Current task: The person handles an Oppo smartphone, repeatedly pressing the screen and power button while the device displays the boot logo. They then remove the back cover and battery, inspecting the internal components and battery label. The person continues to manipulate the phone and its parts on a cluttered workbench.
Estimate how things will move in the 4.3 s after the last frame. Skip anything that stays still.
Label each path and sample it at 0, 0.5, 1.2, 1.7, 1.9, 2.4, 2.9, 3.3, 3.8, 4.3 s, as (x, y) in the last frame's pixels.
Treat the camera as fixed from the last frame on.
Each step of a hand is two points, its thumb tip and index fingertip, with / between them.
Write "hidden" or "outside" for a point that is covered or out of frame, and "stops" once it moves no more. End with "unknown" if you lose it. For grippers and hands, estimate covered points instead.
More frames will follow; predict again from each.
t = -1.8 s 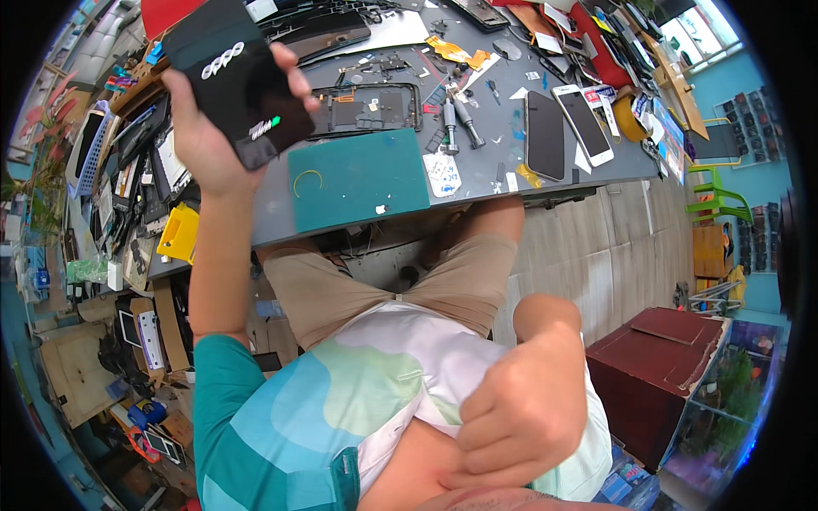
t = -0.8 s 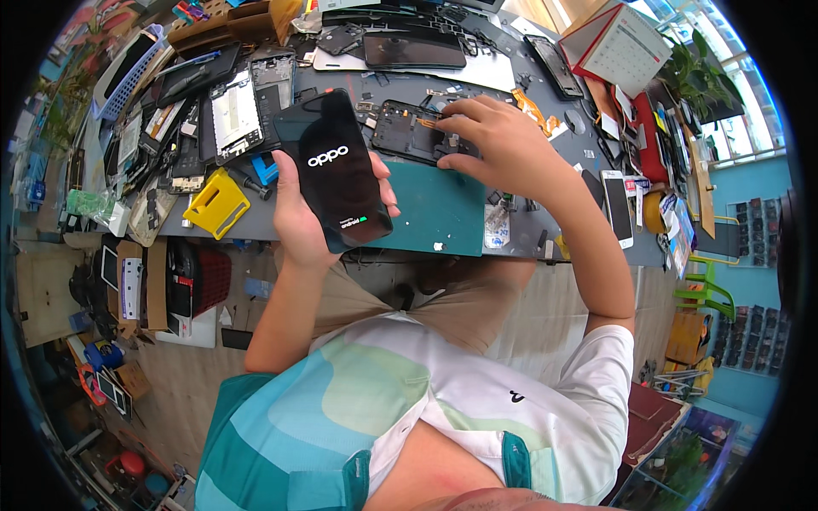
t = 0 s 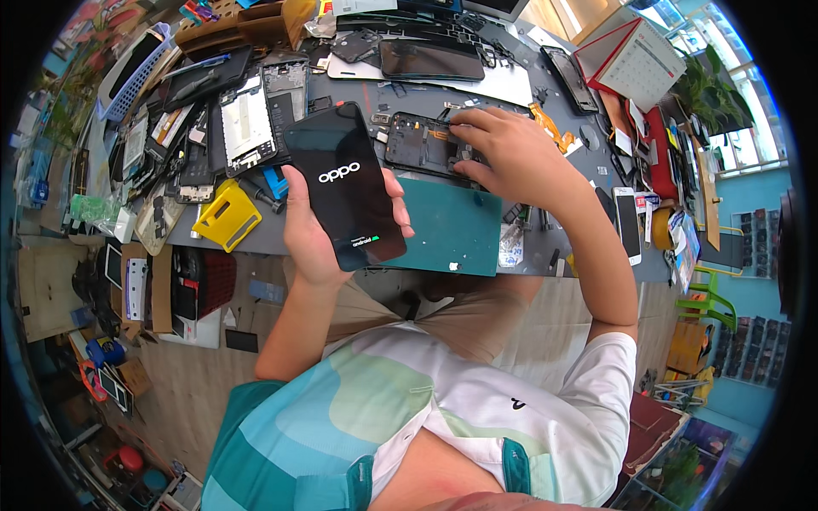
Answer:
black phone back housing: (437, 147) (439, 141) (442, 123) (447, 96) (443, 96) (440, 82) (426, 86) (412, 109) (414, 118) (422, 122)
left hand: (276, 165)/(381, 165) (276, 167)/(372, 159) (274, 167)/(369, 160) (275, 167)/(368, 155) (274, 167)/(366, 153) (276, 167)/(367, 152) (277, 165)/(370, 151) (278, 165)/(371, 149) (279, 165)/(372, 155) (276, 165)/(374, 156)
right hand: (462, 165)/(459, 132) (463, 170)/(456, 127) (468, 149)/(459, 107) (476, 126)/(469, 82) (474, 124)/(464, 79) (476, 112)/(464, 66) (458, 116)/(449, 71) (441, 133)/(429, 95) (432, 144)/(423, 103) (583, 474)/(578, 453)

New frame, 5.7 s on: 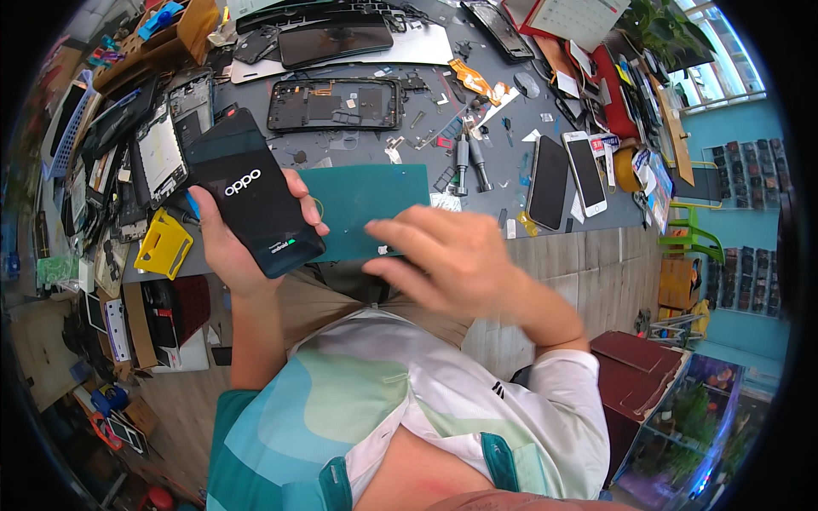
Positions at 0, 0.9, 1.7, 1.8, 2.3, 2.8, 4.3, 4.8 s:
black Oppo smartphone: (253, 194) (309, 178) (296, 177) (296, 176) (292, 175) (294, 177) (326, 188) (324, 190)
small razor blade: hidden (483, 213) (452, 182) (447, 170) (397, 264) (392, 253) (440, 215) (441, 216)
left hand: (187, 191)/(272, 155) (231, 161)/(344, 161) (230, 162)/(319, 132) (230, 162)/(319, 132) (220, 162)/(326, 143) (226, 162)/(320, 137) (249, 167)/(352, 179) (243, 172)/(342, 166)
right hand: (382, 259)/(384, 227) (378, 216)/(378, 214) (445, 190)/(456, 165) (441, 181)/(450, 155) (415, 272)/(405, 244) (407, 258)/(405, 243) (447, 217)/(457, 203) (450, 224)/(458, 207)

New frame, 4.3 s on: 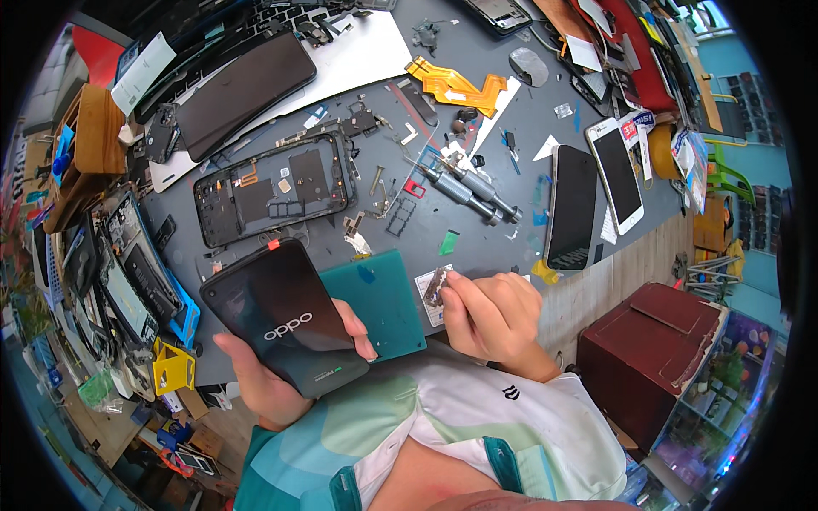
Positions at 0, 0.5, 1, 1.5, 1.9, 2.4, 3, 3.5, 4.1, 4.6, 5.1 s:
black Oppo smartphone: (288, 319) (287, 320) (287, 323) (289, 322) (293, 322) (300, 320) (309, 311) stops
small razor blade: (436, 286) (438, 285) (441, 287) (444, 286) (445, 287) (451, 285) (463, 284) (469, 276) stops
left hand: (200, 334)/(317, 286) (198, 339)/(302, 270) (195, 343)/(318, 290) (198, 344)/(319, 278) (207, 342)/(330, 280) (213, 340)/(342, 278) (241, 324)/(361, 315) (256, 320)/(356, 323) (247, 329)/(364, 306) (256, 320)/(355, 313) (255, 313)/(356, 323)
right hand: (445, 285)/(454, 274) (450, 293)/(456, 279) (455, 295)/(459, 280) (458, 296)/(461, 281) (462, 295)/(466, 279) (469, 293)/(470, 276) (483, 286)/(481, 271) (491, 278)/(488, 262) (495, 286)/(496, 266) (497, 282)/(497, 265) (495, 273)/(491, 261)

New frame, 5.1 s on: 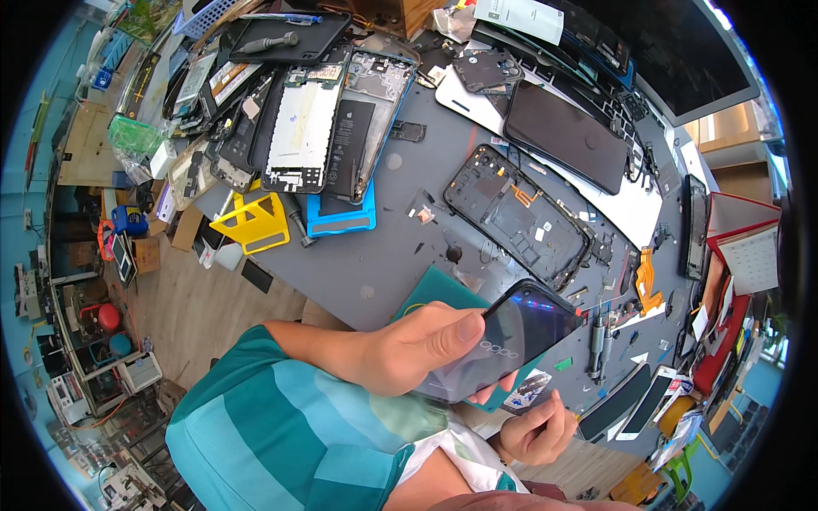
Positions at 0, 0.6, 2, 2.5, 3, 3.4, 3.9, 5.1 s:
black Oppo smartphone: (505, 342) (504, 343) (484, 351) (486, 345) (485, 349) (488, 345) stops
small razor blade: (534, 385) (534, 385) (546, 372) (544, 371) (545, 370) (544, 370) (543, 370) (536, 373)
left hand: (477, 311)/(508, 375) (477, 312)/(505, 377) (486, 294)/(511, 369) (487, 283)/(512, 372) (487, 284)/(511, 372) (489, 284)/(512, 369) (485, 286)/(512, 366) (473, 274)/(519, 347)
right hand: (555, 402)/(560, 394) (555, 402)/(560, 394) (566, 375)/(565, 373) (564, 375)/(565, 372) (564, 374)/(565, 372) (565, 374)/(565, 372) (563, 375)/(564, 372) (557, 373)/(557, 376)

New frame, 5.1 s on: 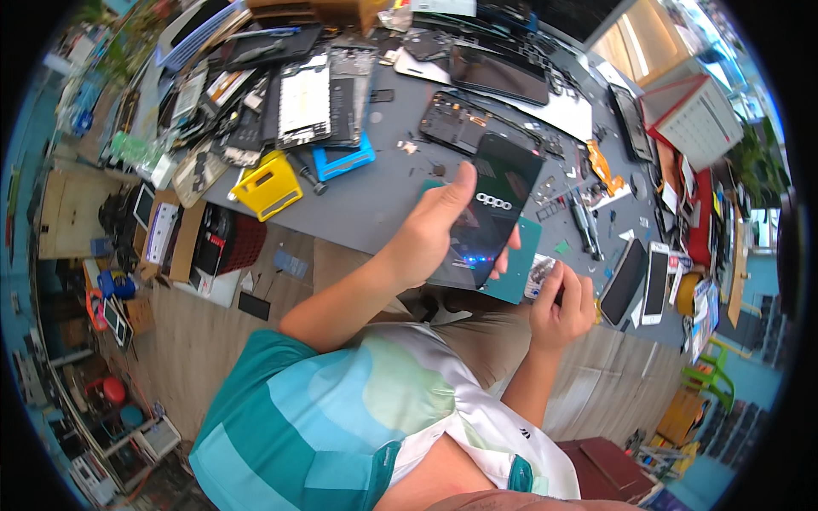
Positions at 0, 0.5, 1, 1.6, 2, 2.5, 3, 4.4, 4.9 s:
black Oppo smartphone: (489, 212) (482, 213) (480, 212) (480, 212) (480, 212) (478, 210) (471, 205) stops
left hand: (458, 157)/(515, 218) (447, 159)/(511, 207) (448, 158)/(510, 208) (449, 159)/(510, 207) (448, 158)/(510, 206) (441, 154)/(508, 209) (437, 153)/(501, 209) (432, 153)/(496, 205) (433, 154)/(496, 204)

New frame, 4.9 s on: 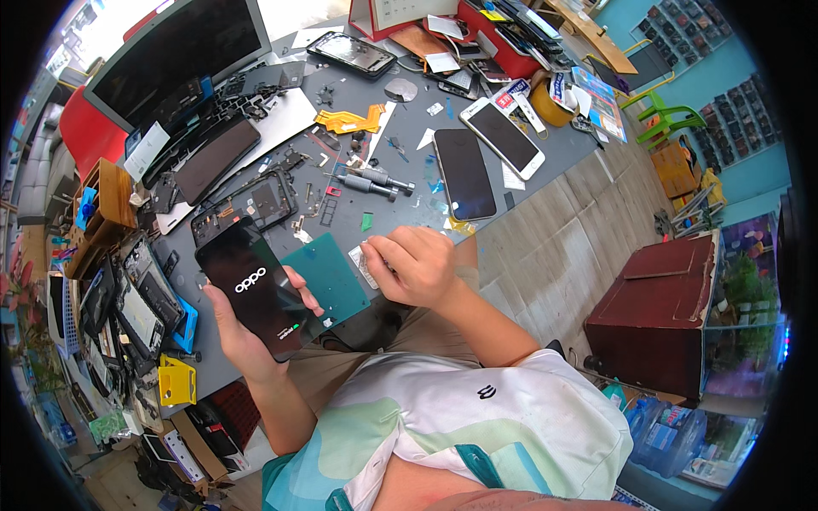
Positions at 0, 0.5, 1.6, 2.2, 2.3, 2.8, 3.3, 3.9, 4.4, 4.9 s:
black Oppo smartphone: (254, 287) (254, 288) (256, 288) (257, 288) (257, 288) (257, 288) (246, 293) (220, 306) stops
small razor blade: (364, 259) (364, 260) (365, 258) (365, 259) (365, 258) (366, 260) (368, 258) (319, 248) (313, 224) (306, 231)
left hand: (204, 286)/(274, 264) (203, 285)/(276, 267) (203, 286)/(280, 270) (204, 286)/(279, 266) (204, 286)/(279, 266) (204, 283)/(280, 267) (192, 296)/(267, 268) (177, 320)/(203, 267) (178, 321)/(205, 269) (176, 326)/(200, 276)
right hand: (371, 247)/(376, 246) (371, 248)/(375, 245) (369, 247)/(378, 246) (370, 247)/(377, 245) (370, 247)/(378, 245) (373, 246)/(377, 243) (374, 244)/(378, 242) (324, 259)/(320, 238) (313, 219)/(316, 206) (409, 317)/(398, 253)

